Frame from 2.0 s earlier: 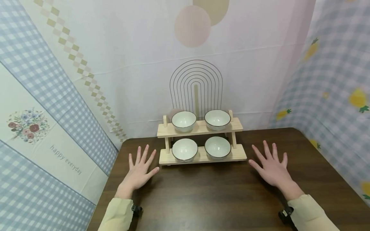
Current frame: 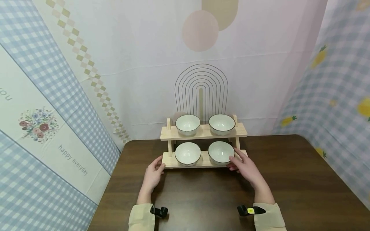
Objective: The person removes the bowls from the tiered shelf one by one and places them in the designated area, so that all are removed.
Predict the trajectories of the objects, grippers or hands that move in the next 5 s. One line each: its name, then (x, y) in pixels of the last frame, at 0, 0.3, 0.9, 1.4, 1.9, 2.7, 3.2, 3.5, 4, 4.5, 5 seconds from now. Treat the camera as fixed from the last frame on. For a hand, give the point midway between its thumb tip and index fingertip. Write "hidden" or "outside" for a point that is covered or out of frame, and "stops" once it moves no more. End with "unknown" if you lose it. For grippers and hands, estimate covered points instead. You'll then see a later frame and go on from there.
white bowl with dark rim: (221, 153) (221, 153) (221, 150) (221, 150) (222, 150) (224, 154) (222, 160) (219, 164) (209, 179) (188, 185) (179, 185)
right hand: (233, 152) (232, 152) (232, 148) (232, 149) (233, 150) (237, 151) (233, 155) (230, 158) (218, 168) (199, 175) (191, 176)

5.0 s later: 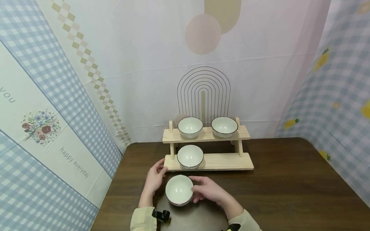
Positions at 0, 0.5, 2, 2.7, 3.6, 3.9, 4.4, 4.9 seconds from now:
right hand: (191, 183) (188, 182) (190, 183) (195, 176) (206, 160) (207, 158) (208, 156) (206, 149)

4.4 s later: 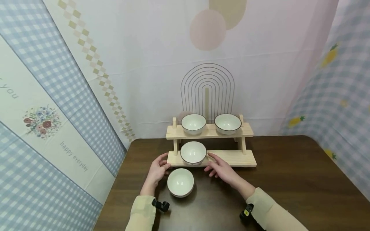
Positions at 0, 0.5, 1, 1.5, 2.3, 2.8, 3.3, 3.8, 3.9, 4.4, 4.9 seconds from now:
white bowl with dark rim: (193, 153) (193, 153) (193, 154) (193, 154) (194, 153) (195, 154) (197, 155) (200, 163) (201, 165) (208, 174) (212, 181)
right hand: (210, 156) (208, 150) (203, 152) (204, 152) (205, 152) (206, 153) (208, 155) (211, 163) (212, 165) (219, 172) (223, 178)

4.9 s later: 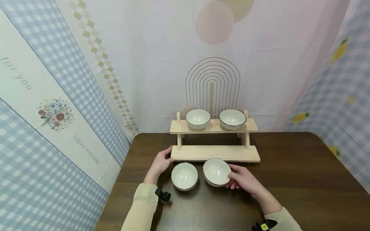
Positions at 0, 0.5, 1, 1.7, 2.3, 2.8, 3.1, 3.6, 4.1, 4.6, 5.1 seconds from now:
left hand: (174, 152) (175, 151) (174, 152) (174, 152) (174, 150) (171, 140) (173, 137) (172, 134) (172, 130) (172, 125) (174, 124)
right hand: (228, 170) (225, 172) (225, 174) (224, 174) (224, 172) (230, 164) (233, 158) (236, 153) (244, 140) (249, 128) (248, 118)

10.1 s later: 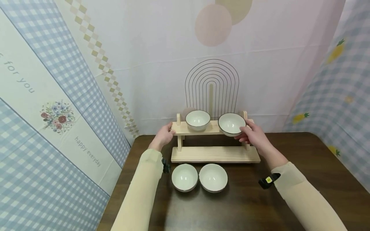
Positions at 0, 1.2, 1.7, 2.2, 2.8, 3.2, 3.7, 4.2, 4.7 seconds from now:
white bowl with dark rim: (232, 124) (237, 141) (241, 148) (245, 157) (246, 168) (246, 175) (244, 179) (244, 179) (245, 174)
right hand: (242, 122) (249, 139) (252, 146) (255, 154) (255, 162) (255, 169) (254, 173) (254, 173) (254, 169)

